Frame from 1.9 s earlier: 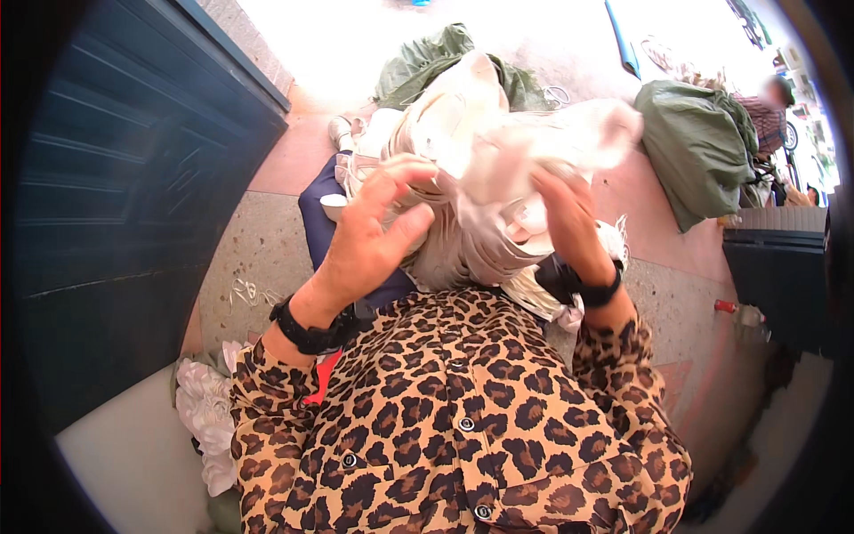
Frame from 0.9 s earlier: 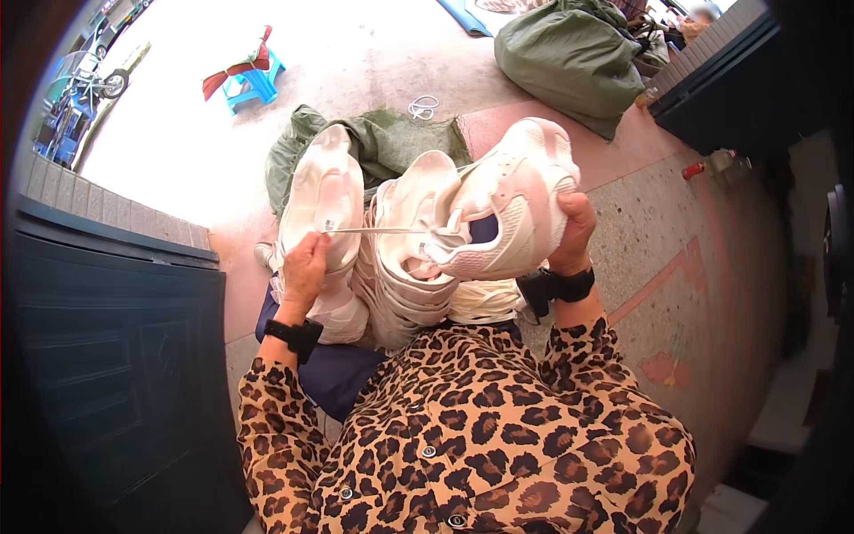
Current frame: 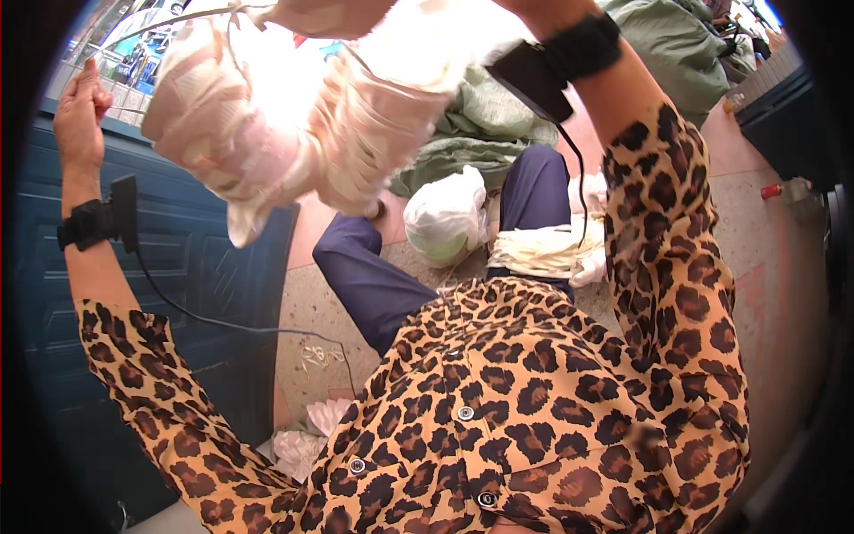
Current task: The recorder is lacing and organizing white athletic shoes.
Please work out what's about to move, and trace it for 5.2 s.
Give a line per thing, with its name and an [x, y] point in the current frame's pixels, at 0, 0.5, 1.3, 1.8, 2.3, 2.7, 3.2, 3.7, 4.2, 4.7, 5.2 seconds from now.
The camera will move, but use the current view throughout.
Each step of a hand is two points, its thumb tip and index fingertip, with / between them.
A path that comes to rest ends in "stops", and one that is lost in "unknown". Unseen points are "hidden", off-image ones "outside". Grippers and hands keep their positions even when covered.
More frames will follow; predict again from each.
white and pink shoe upper: [331, 13] [414, 138] [444, 182] [422, 194] [427, 202] [435, 216] [431, 212] [426, 214] [427, 207] [426, 202] [424, 194]
tied stack of shoe uppers: [300, 120] [299, 194] [314, 252] [314, 252] [314, 252] [332, 244] stops
bundle of white shoelaces: [540, 251] [540, 251] [540, 251] [540, 251] [540, 251] [540, 251] [540, 251] [540, 251] [540, 251] [516, 253] [568, 237]
left hand: [94, 63]/[103, 68] [293, 183]/[295, 188] [418, 215]/[404, 224] [412, 229]/[404, 233] [359, 259]/[352, 248] [340, 269]/[328, 255] [384, 208]/[380, 202] [393, 195]/[378, 202] [418, 233]/[410, 232] [433, 241]/[427, 240] [506, 278]/[505, 243]
right hand: outside [450, 114]/[433, 110] [488, 165]/[476, 166] [453, 205]/[457, 190] [435, 197]/[420, 189] [411, 195]/[411, 194] [401, 147]/[404, 152] [437, 147]/[433, 146] [450, 209]/[458, 205] [524, 261]/[519, 258] [530, 271]/[521, 228]

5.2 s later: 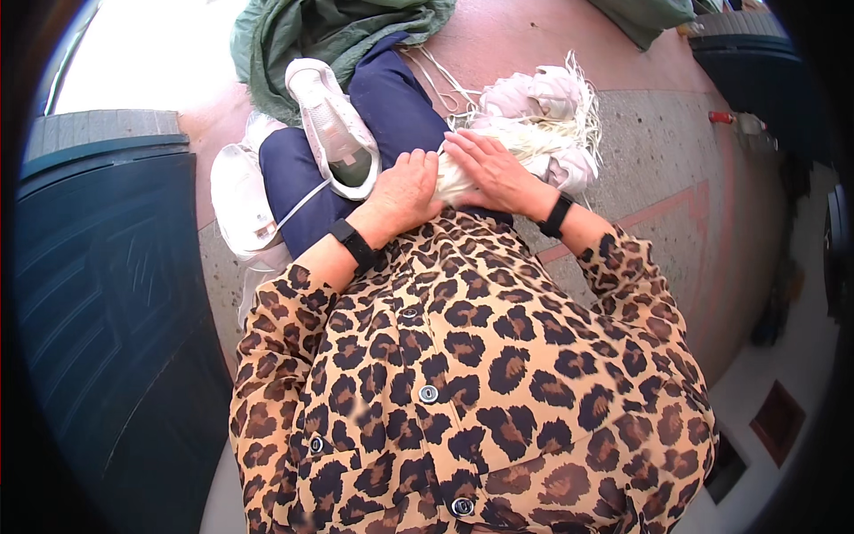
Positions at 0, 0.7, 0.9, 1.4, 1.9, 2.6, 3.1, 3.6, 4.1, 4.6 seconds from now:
white and pink shoe upper: [334, 128] [334, 128] [334, 128] [334, 128] [334, 128] [334, 128] [330, 144] [341, 150] stops
bundle of white shoelaces: [500, 154] [489, 151] [463, 168] [482, 163] [425, 216] stops
single white shoelace: hidden hidden hidden [495, 188] [482, 168] [327, 157] [342, 112] [332, 112] stops
left hand: [435, 199]/[429, 163] [391, 211]/[395, 192] [380, 209]/[386, 197] [371, 224]/[374, 215] [463, 199]/[464, 193] [339, 155]/[346, 175] [308, 126]/[292, 124] [326, 123]/[314, 128] [325, 123]/[321, 124] [325, 120]/[323, 123]
right hand: [460, 190]/[447, 146] [423, 213]/[406, 204] [465, 171]/[460, 164] [495, 189]/[488, 182] [507, 155]/[501, 152] [341, 174]/[341, 173] [347, 107]/[351, 121] [338, 111]/[338, 111] [337, 113]/[340, 113] [335, 115]/[338, 118]

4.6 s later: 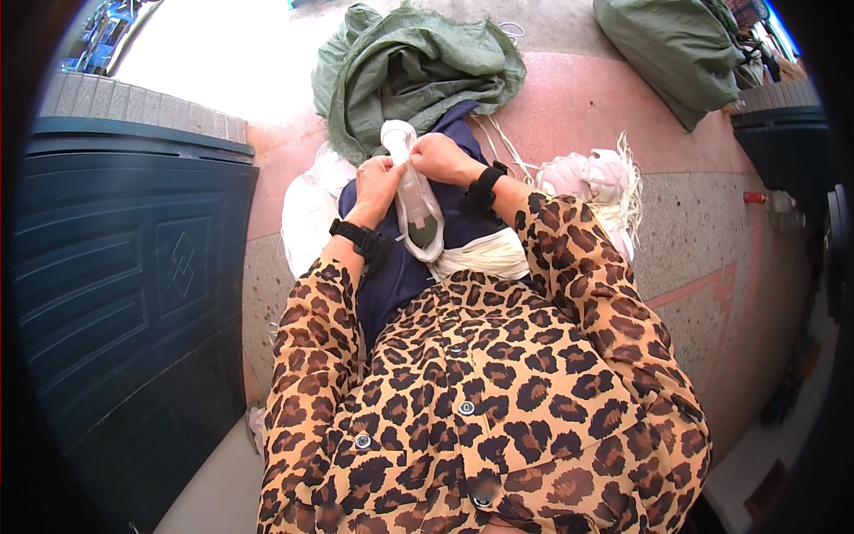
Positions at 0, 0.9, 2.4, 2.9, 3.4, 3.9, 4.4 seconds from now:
single white shoelace: [407, 158] [410, 158] [400, 160] [369, 151] [395, 157] [407, 156] [405, 156]
left hand: [404, 164]/[401, 166] [405, 162]/[401, 162] [402, 164]/[391, 156] [279, 160]/[278, 164] [101, 313]/[104, 319] [265, 203]/[265, 193] [386, 177]/[392, 184]
right hand: [414, 162]/[415, 164] [419, 156]/[420, 159] [411, 153]/[403, 144] [424, 164]/[428, 143] [672, 132]/[661, 130] [596, 97]/[583, 97] [425, 158]/[428, 158]

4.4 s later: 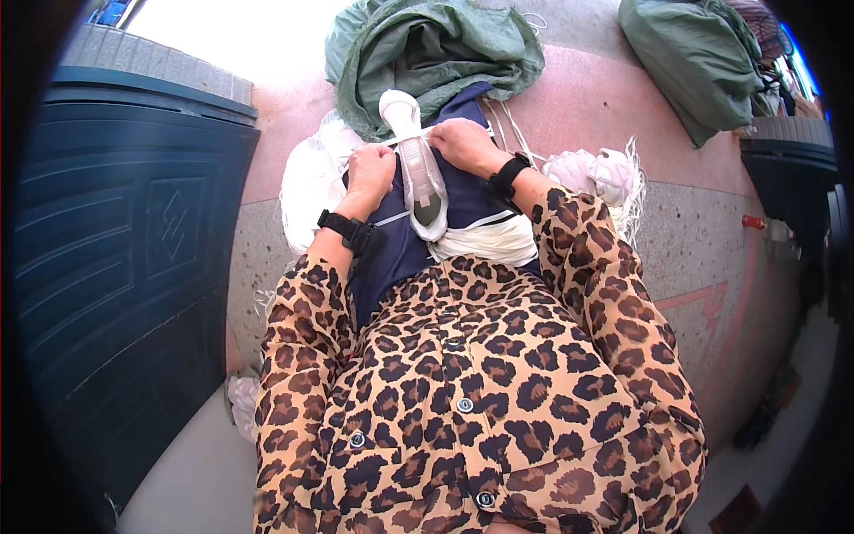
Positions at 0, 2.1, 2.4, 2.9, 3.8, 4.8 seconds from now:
left hand: [389, 155]/[394, 162] [398, 158]/[401, 151] [399, 156]/[401, 150] [419, 155]/[413, 148] [400, 159]/[390, 148] [403, 131]/[407, 133]
right hand: [431, 139]/[434, 140] [438, 144]/[434, 139] [438, 143]/[425, 140] [433, 139]/[434, 132] [411, 155]/[414, 155] [416, 123]/[411, 127]

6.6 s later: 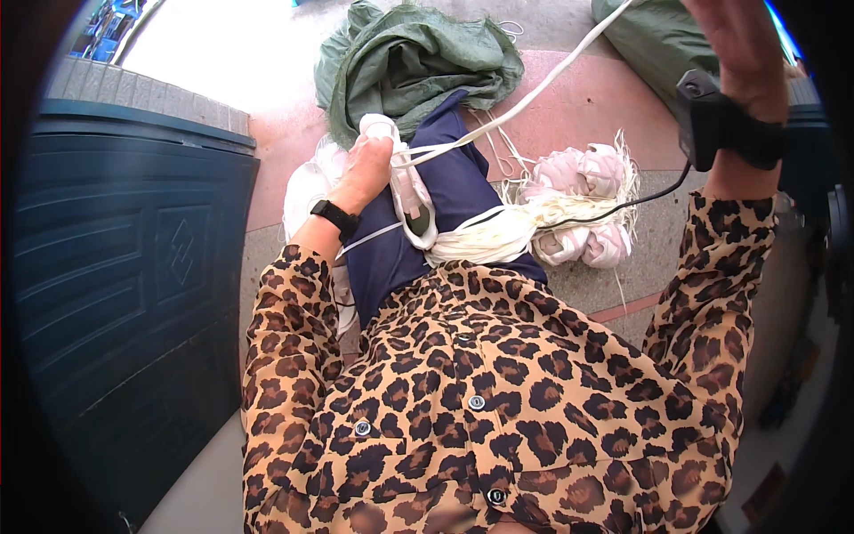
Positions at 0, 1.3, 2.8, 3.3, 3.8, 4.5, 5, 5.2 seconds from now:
single white shoelace: hidden [416, 177] [448, 149] [451, 95] [455, 37] [384, 155] [393, 153] [392, 152]
left hand: [384, 155]/[386, 147] [401, 143]/[388, 145] [372, 129]/[355, 128] [391, 131]/[377, 128] [398, 145]/[393, 132] [142, 264]/[144, 267] [372, 165]/[370, 178] [376, 164]/[374, 178]

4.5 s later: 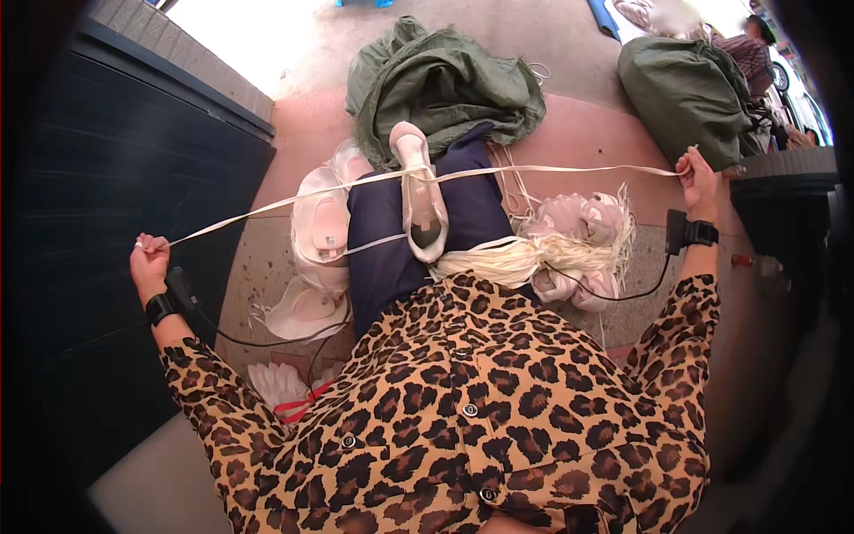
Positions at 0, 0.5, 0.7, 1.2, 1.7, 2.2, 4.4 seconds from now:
left hand: [143, 227]/[145, 231] [397, 179]/[392, 191] [401, 179]/[395, 192] [387, 189]/[388, 193] [401, 184]/[397, 185] [416, 191]/[399, 189] [416, 138]/[421, 132]
right hand: [688, 148]/[684, 143] [443, 187]/[444, 186] [443, 178]/[446, 180] [439, 180]/[437, 176] [437, 175]/[439, 173] [433, 186]/[446, 181] unknown

